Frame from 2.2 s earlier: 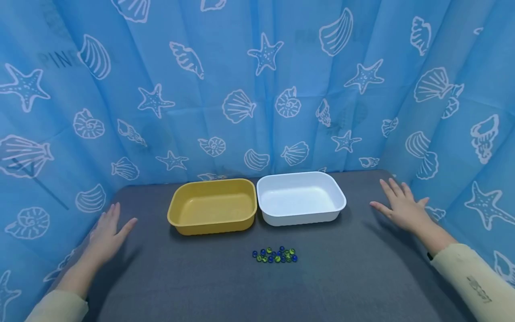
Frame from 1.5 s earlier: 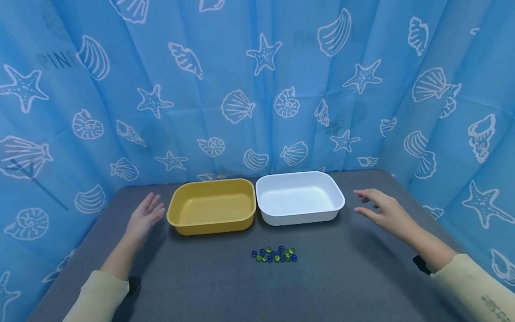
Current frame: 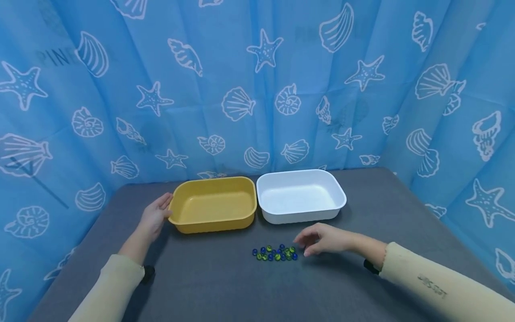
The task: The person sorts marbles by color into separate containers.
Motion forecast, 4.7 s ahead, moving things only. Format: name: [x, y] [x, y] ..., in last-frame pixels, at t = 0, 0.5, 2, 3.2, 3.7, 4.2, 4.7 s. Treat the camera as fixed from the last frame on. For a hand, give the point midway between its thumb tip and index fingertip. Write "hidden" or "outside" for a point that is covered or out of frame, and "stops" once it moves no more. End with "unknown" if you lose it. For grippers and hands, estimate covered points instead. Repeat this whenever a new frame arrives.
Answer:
blue glass marble: [295, 257] [295, 257] [297, 259] [280, 211] [265, 197] [253, 189] [241, 183]
right hand: [304, 249] [301, 257] [303, 260] [285, 214] [270, 199] [258, 191] [247, 185]

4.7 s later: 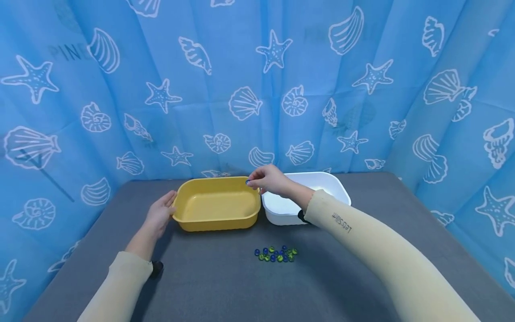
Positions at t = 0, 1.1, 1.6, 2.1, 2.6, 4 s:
blue glass marble: [247, 182] [218, 171] [212, 168] [199, 170] [187, 181] [195, 216]
right hand: [252, 184] [225, 175] [219, 173] [208, 174] [197, 186] [210, 202]

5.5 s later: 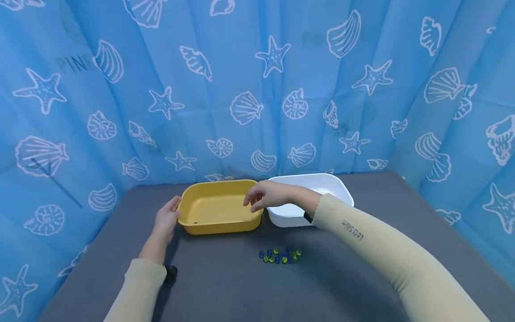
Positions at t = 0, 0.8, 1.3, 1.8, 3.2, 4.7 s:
blue glass marble: [287, 250] [287, 250] [287, 250] [287, 250] [286, 249] [285, 236]
right hand: [252, 209] [275, 228] [283, 238] [290, 247] [290, 249] [291, 238]

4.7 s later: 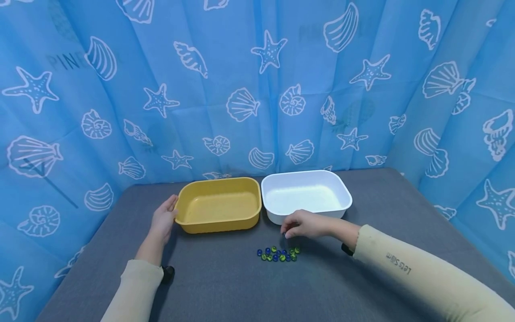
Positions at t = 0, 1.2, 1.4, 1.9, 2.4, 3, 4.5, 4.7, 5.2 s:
blue glass marble: [283, 234] [269, 215] [264, 208] [256, 198] [247, 192] [231, 188] [202, 186] [198, 185] [205, 195]
right hand: [289, 236] [276, 215] [272, 209] [263, 200] [255, 193] [241, 188] [212, 188] [209, 188] [214, 199]

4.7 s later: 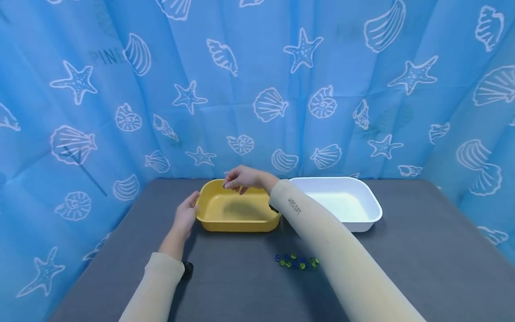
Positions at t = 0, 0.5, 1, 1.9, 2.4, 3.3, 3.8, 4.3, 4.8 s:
blue glass marble: [224, 186] [230, 194] [236, 199] [238, 199] [228, 209] stops
right hand: [231, 188] [235, 199] [239, 205] [242, 202] [243, 189] [281, 212] [298, 240] [307, 258] [307, 261]

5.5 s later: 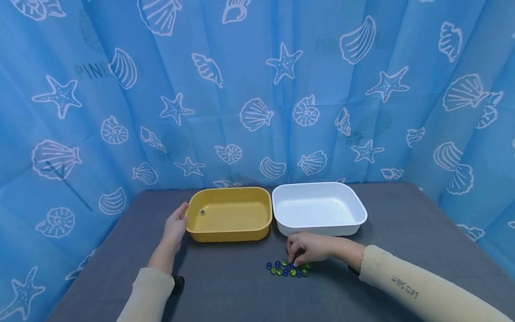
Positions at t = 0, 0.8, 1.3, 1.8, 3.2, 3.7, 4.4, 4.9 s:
blue glass marble: [291, 265] [291, 262] [289, 255] [286, 243] [272, 214] [266, 208] [250, 200] [239, 195]
right hand: [297, 266] [296, 264] [295, 257] [290, 246] [277, 216] [272, 210] [256, 202] [244, 199]

